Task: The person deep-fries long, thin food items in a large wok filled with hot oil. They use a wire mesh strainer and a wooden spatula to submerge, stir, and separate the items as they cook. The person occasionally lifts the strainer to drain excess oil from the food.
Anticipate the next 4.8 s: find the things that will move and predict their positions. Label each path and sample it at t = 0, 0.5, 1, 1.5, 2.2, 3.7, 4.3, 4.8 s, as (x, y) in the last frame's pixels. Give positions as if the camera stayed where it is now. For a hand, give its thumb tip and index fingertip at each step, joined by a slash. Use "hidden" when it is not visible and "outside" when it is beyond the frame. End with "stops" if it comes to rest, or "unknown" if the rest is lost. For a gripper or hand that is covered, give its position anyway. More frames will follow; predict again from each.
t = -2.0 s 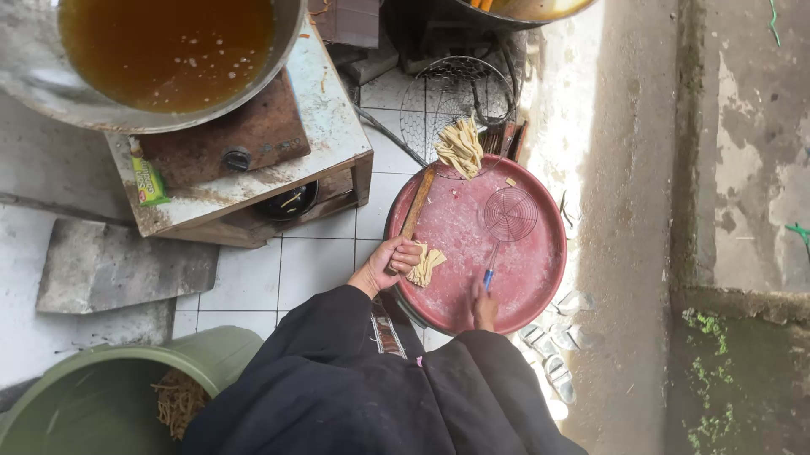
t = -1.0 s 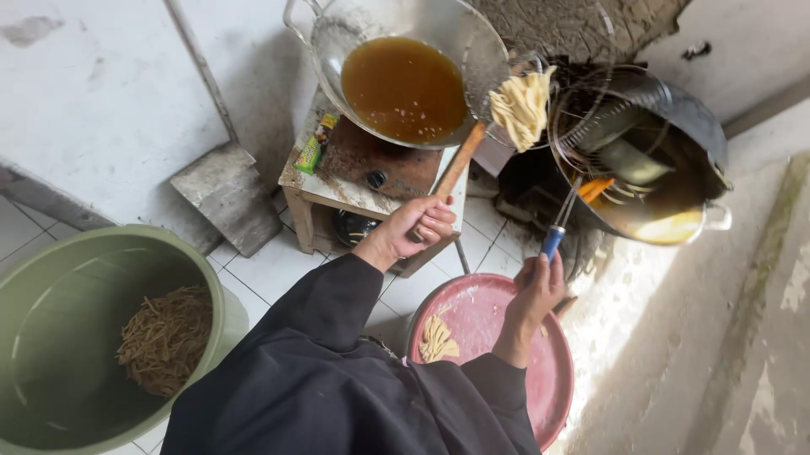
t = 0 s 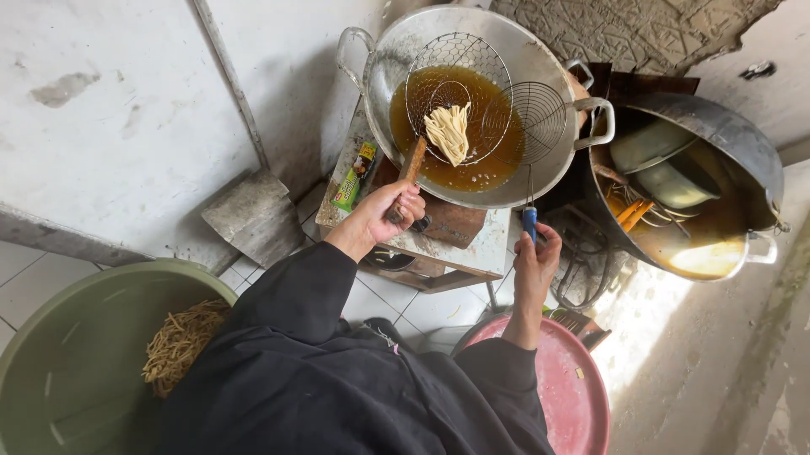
wire mesh strainer with wooden handle: (445, 116) (444, 107) (448, 131) (447, 136) (453, 123) (436, 130) stops
wire skimmer with blue handle: (526, 142) (529, 138) (542, 147) (544, 147) (548, 147) (470, 147) (465, 151) (464, 152)
bunch of pale dough strips: (448, 131) (449, 123) (451, 140) (457, 147) (456, 140) stops
left hand: (417, 191)/(412, 190) (427, 171)/(417, 174) (431, 181)/(423, 185) (413, 194)/(408, 180) (429, 158)/(427, 146) (387, 230)/(390, 223) (421, 226)/(409, 236) (420, 227)/(411, 230)
right hand: (526, 235)/(538, 226) (539, 225)/(548, 218) (553, 228)/(560, 221) (561, 227)/(567, 220) (562, 227)/(570, 219) (497, 224)/(506, 201) (499, 235)/(507, 211) (498, 236)/(507, 212)

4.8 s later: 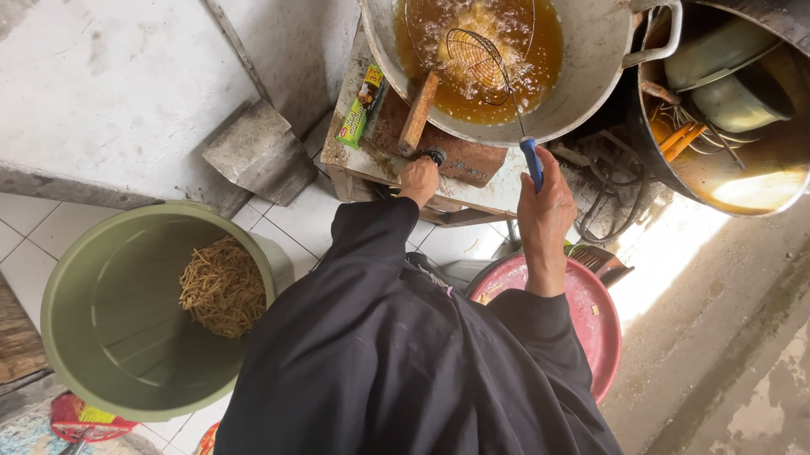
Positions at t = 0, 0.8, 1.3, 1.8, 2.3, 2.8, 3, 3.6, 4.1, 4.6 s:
wire mesh strainer with wooden handle: (453, 51) (453, 51) (464, 32) (457, 26) (452, 17) (460, 16) (435, 8) outside outside outside
wire skimmer with blue handle: (489, 76) (504, 69) (558, 51) (566, 51) (559, 50) (544, 62) (529, 44) (497, 55) (504, 59) (502, 60)
bunch of pale dough strips: (472, 56) (472, 56) (479, 50) (475, 45) (488, 48) (483, 45) (485, 47) (476, 59) (477, 51) (475, 58)
left hand: (436, 165)/(426, 168) (409, 168)/(402, 167) (438, 121)/(429, 104) (414, 91)/(407, 81) (421, 90)/(417, 80) (435, 102)/(436, 87) (423, 89)/(422, 76) (415, 81)/(414, 74) (403, 78)/(415, 65) (412, 80)/(425, 78)
right hand: (526, 178)/(538, 150) (537, 176)/(554, 148) (575, 150)/(595, 126) (581, 152)/(602, 128) (576, 153)/(597, 128) (569, 143)/(587, 120) (559, 137)/(575, 113) (550, 121)/(545, 94) (554, 116)/(556, 88) (554, 107)/(551, 77)

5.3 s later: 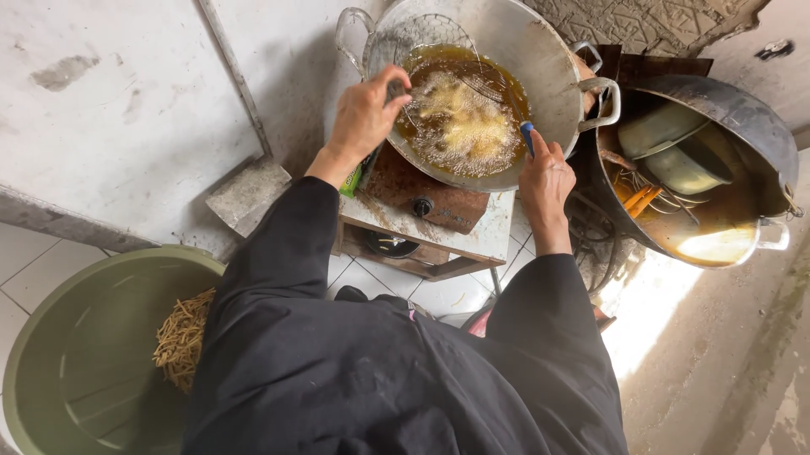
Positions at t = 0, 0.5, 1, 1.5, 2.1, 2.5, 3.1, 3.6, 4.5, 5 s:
wire mesh strainer with wooden handle: (418, 70) (446, 63) (447, 61) (440, 55) (442, 54) (429, 59) (433, 53) (445, 45) (445, 46) (453, 49)
wire skimmer with blue handle: (486, 111) (493, 109) (484, 99) (490, 95) (492, 94) (505, 96) (473, 104) (469, 103) (479, 144) (461, 144)
left hand: (411, 99)/(406, 84) (422, 107)/(427, 91) (420, 104)/(427, 104) (419, 103)/(419, 86) (423, 93)/(425, 77) (412, 80)/(407, 64) (412, 98)/(417, 76) (405, 95)/(427, 99) (412, 110)/(421, 118) (407, 118)/(417, 128)
right hand: (533, 156)/(536, 130) (539, 160)/(543, 137) (531, 156)/(533, 129) (538, 155)/(541, 130) (540, 157)/(545, 130) (542, 153)/(548, 127) (534, 142)/(524, 127) (528, 147)/(516, 126) (548, 192)/(536, 178) (529, 199)/(521, 176)

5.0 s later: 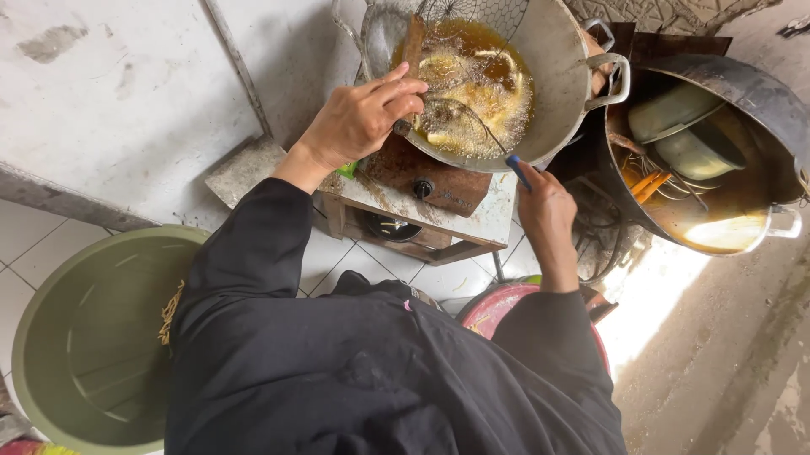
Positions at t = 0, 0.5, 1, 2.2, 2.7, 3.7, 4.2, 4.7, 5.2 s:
wire mesh strainer with wooden handle: (449, 23) (445, 20) (431, 18) (426, 19) (431, 28) (423, 32) (421, 34) (414, 30) (406, 31)
wire skimmer with blue handle: (461, 126) (475, 102) (465, 107) (468, 111) (547, 99) (461, 128) (460, 117) (453, 102) (481, 91)
bunch of pale dough strips: (468, 96) (466, 99) (462, 97) (463, 95) (467, 95) (453, 88) stops
left hand: (402, 97)/(412, 107) (400, 90)/(412, 97) (375, 85)/(402, 96) (374, 91)/(396, 100) (390, 94)/(404, 105) (375, 91)/(397, 101) (369, 94)/(392, 104) (360, 92)/(385, 102) (356, 90)/(385, 100)
right hand: (529, 183)/(522, 159) (537, 161)/(526, 137) (544, 157)/(535, 138) (547, 165)/(537, 145) (571, 150)/(573, 149) (518, 202)/(514, 178) (531, 175)/(523, 152) (526, 169)/(518, 144) (536, 172)/(539, 145)

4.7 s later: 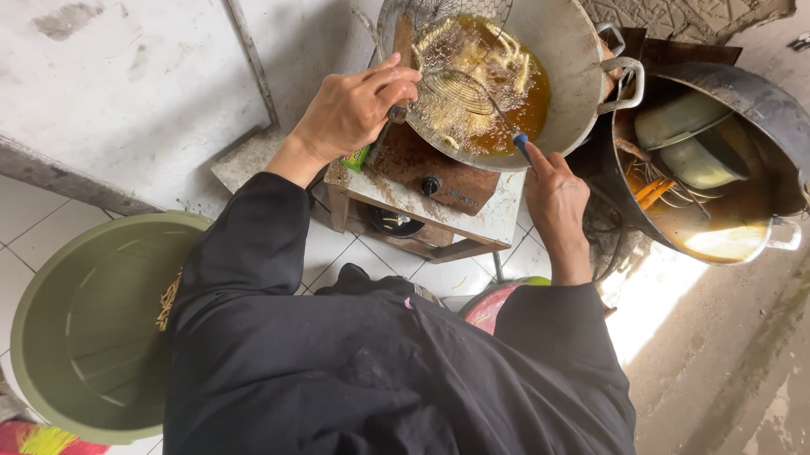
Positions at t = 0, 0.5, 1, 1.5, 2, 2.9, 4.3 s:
wire mesh strainer with wooden handle: (438, 23) (430, 24) (437, 22) (434, 18) (425, 17) (425, 16) (409, 13)
wire skimmer with blue handle: (468, 99) (496, 89) (487, 103) (487, 98) (488, 83) (504, 81) (462, 72)
left hand: (379, 84)/(405, 95) (376, 81)/(405, 93) (384, 79)/(412, 88) (375, 79)/(405, 86) (368, 79)/(398, 80) (373, 74)/(401, 79) (361, 57)/(385, 57)
right hand: (539, 169)/(532, 143) (547, 172)/(552, 145) (545, 163)/(542, 146) (543, 169)/(545, 143) (536, 168)/(541, 140) (542, 158)/(551, 135) (510, 163)/(516, 140)

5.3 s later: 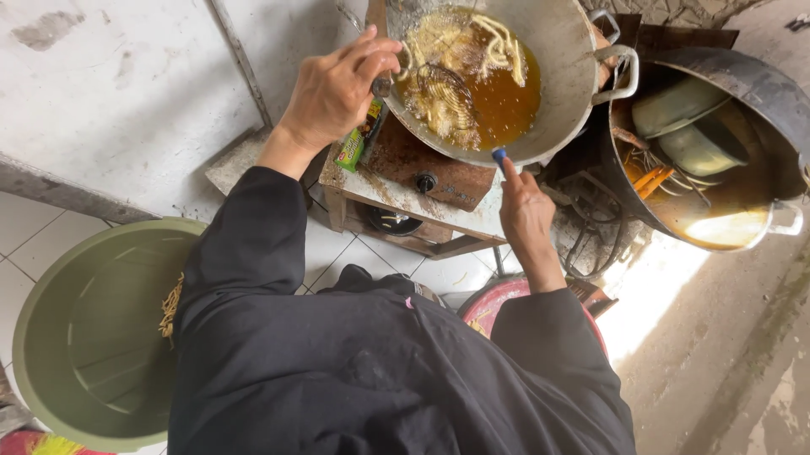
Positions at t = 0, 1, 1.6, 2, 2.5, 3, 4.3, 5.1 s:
wire mesh strainer with wooden handle: (405, 15) (416, 9) (415, 1) outside outside outside outside (399, 16)
wire skimmer with blue handle: (453, 104) (468, 93) (486, 60) (462, 54) (489, 65) (499, 47) (469, 63) (454, 94)
bunch of pale dough strips: (451, 73) (460, 70) (460, 81) (455, 78) (463, 81) (464, 80) (453, 85) (459, 91)
left hand: (367, 64)/(392, 65) (360, 69)/(393, 72) (360, 58)/(389, 59) (366, 36)/(385, 35) (364, 48)/(391, 47) (370, 46)/(394, 49) (365, 43)/(384, 42) (365, 65)/(392, 67)
right hand: (511, 179)/(508, 161) (540, 156)/(536, 135) (561, 135)/(548, 111) (524, 101)/(508, 80) (567, 113)/(551, 97) (557, 103)/(550, 88) (520, 128)/(528, 109) (506, 186)/(506, 169)

